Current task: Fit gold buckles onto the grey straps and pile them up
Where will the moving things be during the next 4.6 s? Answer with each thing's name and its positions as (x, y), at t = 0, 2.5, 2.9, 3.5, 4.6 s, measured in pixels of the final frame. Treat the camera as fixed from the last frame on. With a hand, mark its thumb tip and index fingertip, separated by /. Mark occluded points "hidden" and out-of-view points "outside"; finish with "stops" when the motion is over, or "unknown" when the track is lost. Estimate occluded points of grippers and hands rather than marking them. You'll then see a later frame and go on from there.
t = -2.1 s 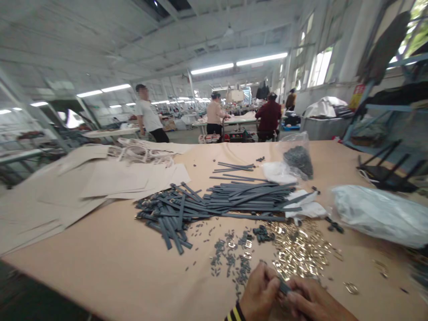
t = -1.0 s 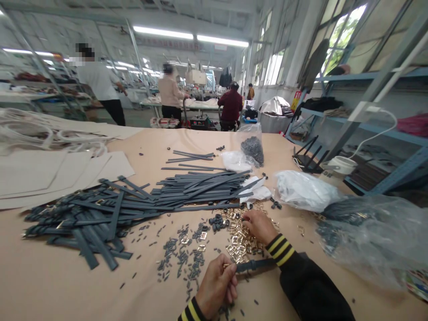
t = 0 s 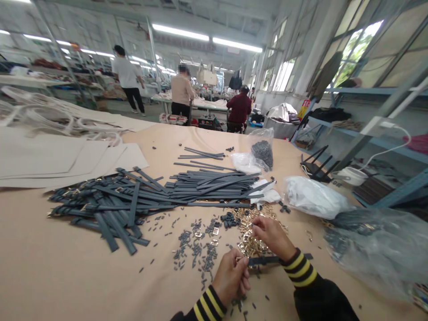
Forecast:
grey strap with gold buckle: (272, 259) hidden (272, 267) (261, 274) hidden
small dark grey keeper loop: (253, 225) hidden (268, 267) (257, 272) hidden

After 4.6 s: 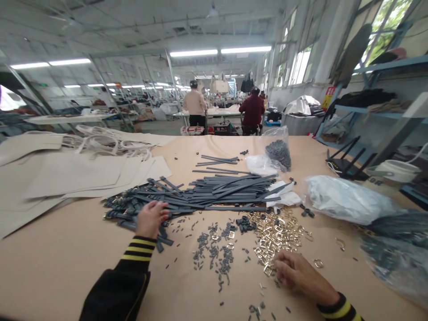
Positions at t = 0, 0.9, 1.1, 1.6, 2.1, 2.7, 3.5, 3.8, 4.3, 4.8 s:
grey strap: hidden (346, 246) (297, 247) (267, 268) (264, 269) (264, 266) (263, 254) (262, 254) (263, 264) (268, 273)
left hand: (166, 202)/(168, 203) (284, 244)/(291, 245) (285, 256)/(285, 247) (256, 251)/(259, 267) (258, 255)/(258, 261) (246, 254)/(253, 256) (243, 234)/(242, 239) (255, 249)/(253, 255) (264, 263)/(260, 267) (260, 261)/(257, 272)
right hand: (275, 260)/(277, 267) (314, 243)/(303, 235) (297, 261)/(286, 245) (270, 272)/(270, 277) (264, 270)/(264, 272) (264, 268)/(266, 270) (265, 256)/(266, 268) (266, 254)/(270, 269) (265, 265)/(266, 274) (275, 282)/(272, 286)

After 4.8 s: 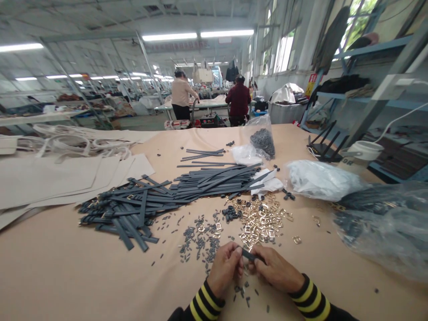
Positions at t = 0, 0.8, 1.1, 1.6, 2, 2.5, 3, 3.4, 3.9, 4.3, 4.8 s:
grey strap: (251, 257) (258, 235) (253, 238) (259, 250) (250, 246) (253, 256) (257, 264) (256, 260) (251, 254) (253, 269) (243, 256)
gold buckle: hidden hidden hidden (245, 247) (245, 247) (244, 248) (252, 260) (252, 258) (250, 255) (249, 264) (246, 259)
left hand: (243, 247)/(241, 258) (248, 239)/(252, 242) (253, 251)/(257, 252) (251, 253)/(248, 256) (252, 256)/(247, 261) (242, 246)/(242, 254) (250, 254)/(249, 261) (251, 250)/(251, 272) (251, 258)/(253, 258) (249, 260)/(253, 275) (248, 255)/(251, 263)
right hand: (257, 264)/(254, 269) (258, 239)/(264, 253) (252, 244)/(257, 256) (252, 256)/(248, 252) (252, 247)/(250, 255) (255, 255)/(250, 259) (261, 263)/(257, 268) (257, 259)/(254, 258) (251, 256)/(254, 260) (254, 265)/(252, 271) (248, 263)/(248, 269)

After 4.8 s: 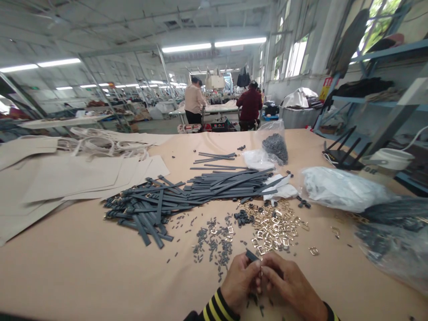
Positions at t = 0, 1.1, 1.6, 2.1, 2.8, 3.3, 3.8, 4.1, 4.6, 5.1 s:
grey strap: (257, 261) (279, 289) (282, 290) (268, 274) (259, 265) (265, 291) (274, 272) (269, 269) (287, 256) (280, 249)
gold buckle: (261, 264) (263, 271) (264, 272) (262, 269) (263, 261) (264, 277) (262, 266) (262, 264) (254, 252) hidden
small dark grey keeper loop: hidden hidden hidden hidden hidden hidden hidden hidden (274, 210) (270, 232)
left hand: (263, 260)/(265, 269) (267, 267)/(267, 276) (265, 265)/(265, 274) (263, 263)/(264, 274) (262, 269)/(265, 266) (262, 282)/(263, 277) (264, 263)/(259, 269) (264, 260)/(260, 266) (258, 248)/(257, 260) (257, 246)/(255, 255)
right hand: (263, 268)/(262, 275) (262, 271)/(269, 268) (267, 270)/(267, 270) (265, 270)/(270, 272) (262, 263)/(270, 274) (263, 282)/(271, 288) (266, 275)/(267, 285) (268, 268)/(271, 281) (276, 214)/(271, 215) (269, 232)/(270, 236)

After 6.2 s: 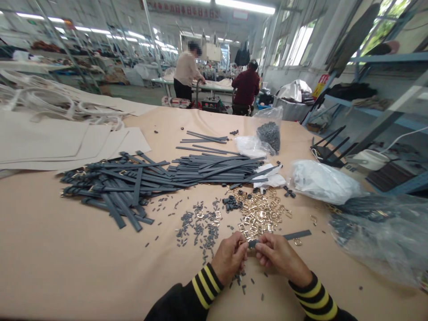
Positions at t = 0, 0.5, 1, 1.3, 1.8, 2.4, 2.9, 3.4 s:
grey strap: (276, 239) (276, 234) (278, 235) (275, 230) (276, 232) (276, 238) (276, 250) (261, 250)
right hand: (254, 243)/(259, 250) (255, 244)/(257, 250) (250, 247)/(254, 254) (252, 243)/(256, 248) (247, 246)/(251, 252) (263, 238)/(263, 236) (267, 253)/(268, 256) (263, 253)/(265, 267)

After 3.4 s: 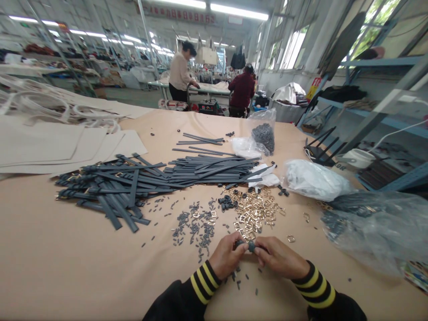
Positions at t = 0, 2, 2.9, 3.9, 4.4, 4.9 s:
grey strap: hidden hidden (261, 223) (281, 240) (280, 242) (270, 233)
right hand: (257, 249)/(259, 262) (261, 235)/(262, 244) (270, 223)/(261, 218) (282, 239)/(282, 250) (256, 237)/(252, 232) (266, 231)/(259, 228)

